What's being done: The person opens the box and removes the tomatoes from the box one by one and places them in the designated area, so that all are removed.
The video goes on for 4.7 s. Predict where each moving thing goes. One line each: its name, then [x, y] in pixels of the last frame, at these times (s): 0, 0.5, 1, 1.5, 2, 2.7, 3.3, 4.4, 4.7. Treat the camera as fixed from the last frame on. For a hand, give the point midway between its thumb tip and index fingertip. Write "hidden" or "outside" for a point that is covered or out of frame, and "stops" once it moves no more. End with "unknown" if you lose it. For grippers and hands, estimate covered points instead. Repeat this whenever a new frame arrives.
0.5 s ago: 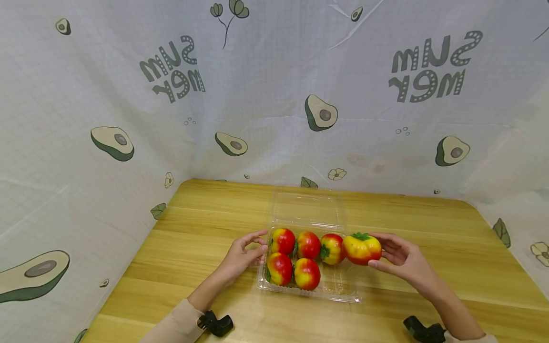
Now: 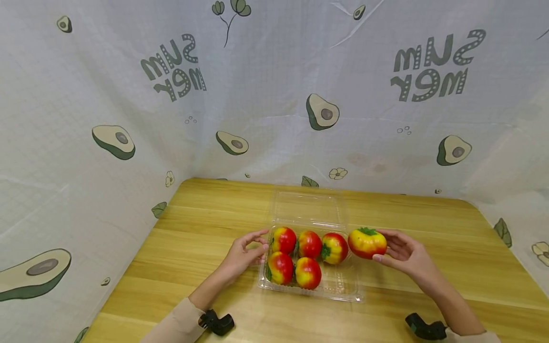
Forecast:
red and yellow tomato: [367, 242] [370, 238] [371, 232] [374, 226] [373, 222] [373, 218] stops
right hand: [387, 245] [391, 242] [393, 235] [395, 230] [393, 224] [391, 220] [385, 219] stops

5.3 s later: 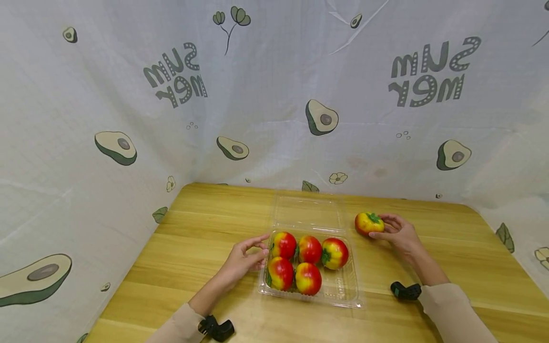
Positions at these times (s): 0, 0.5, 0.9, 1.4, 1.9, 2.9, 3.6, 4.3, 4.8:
right hand: [384, 225] [385, 226] [385, 226] [387, 225] [392, 227] [404, 234] [389, 241] [368, 253] [351, 264]

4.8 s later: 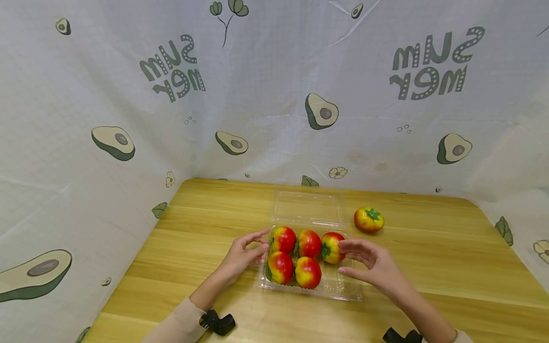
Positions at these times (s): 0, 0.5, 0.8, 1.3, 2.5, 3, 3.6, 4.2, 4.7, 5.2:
red and yellow tomato: [308, 272] [308, 272] [308, 272] [308, 272] [308, 272] [309, 272] [312, 270] [316, 267] [318, 265] [321, 263]
right hand: [351, 259] [336, 265] [329, 267] [321, 270] [314, 272] [315, 271] [320, 269] [326, 264] [331, 263] [336, 260]

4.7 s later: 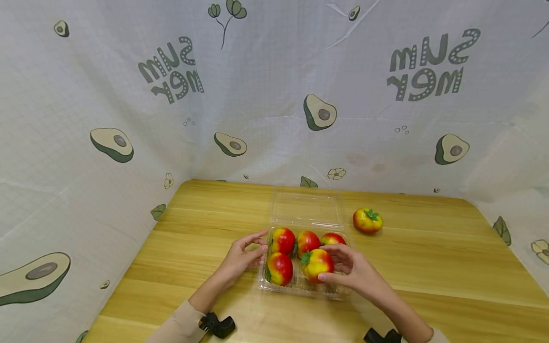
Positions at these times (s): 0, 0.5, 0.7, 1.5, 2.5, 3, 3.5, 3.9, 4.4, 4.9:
red and yellow tomato: [317, 266] [320, 264] [322, 263] [328, 262] [340, 255] [346, 252] [352, 249] [357, 246] [368, 245] [376, 245]
right hand: [330, 263] [335, 261] [335, 259] [342, 260] [355, 255] [363, 252] [369, 249] [373, 247] [385, 247] [393, 246]

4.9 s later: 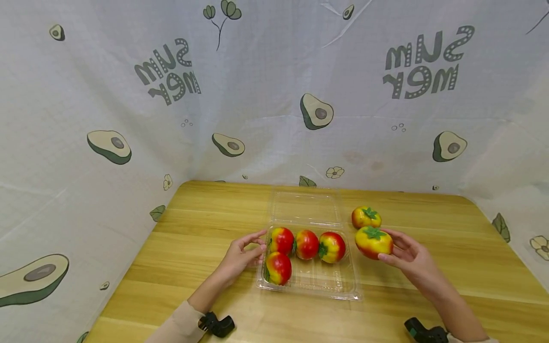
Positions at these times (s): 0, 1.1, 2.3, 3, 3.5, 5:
red and yellow tomato: [374, 243] [395, 238] [407, 230] [408, 227] [405, 224] hidden
right hand: [391, 243] [413, 240] [427, 235] [427, 231] [422, 226] unknown

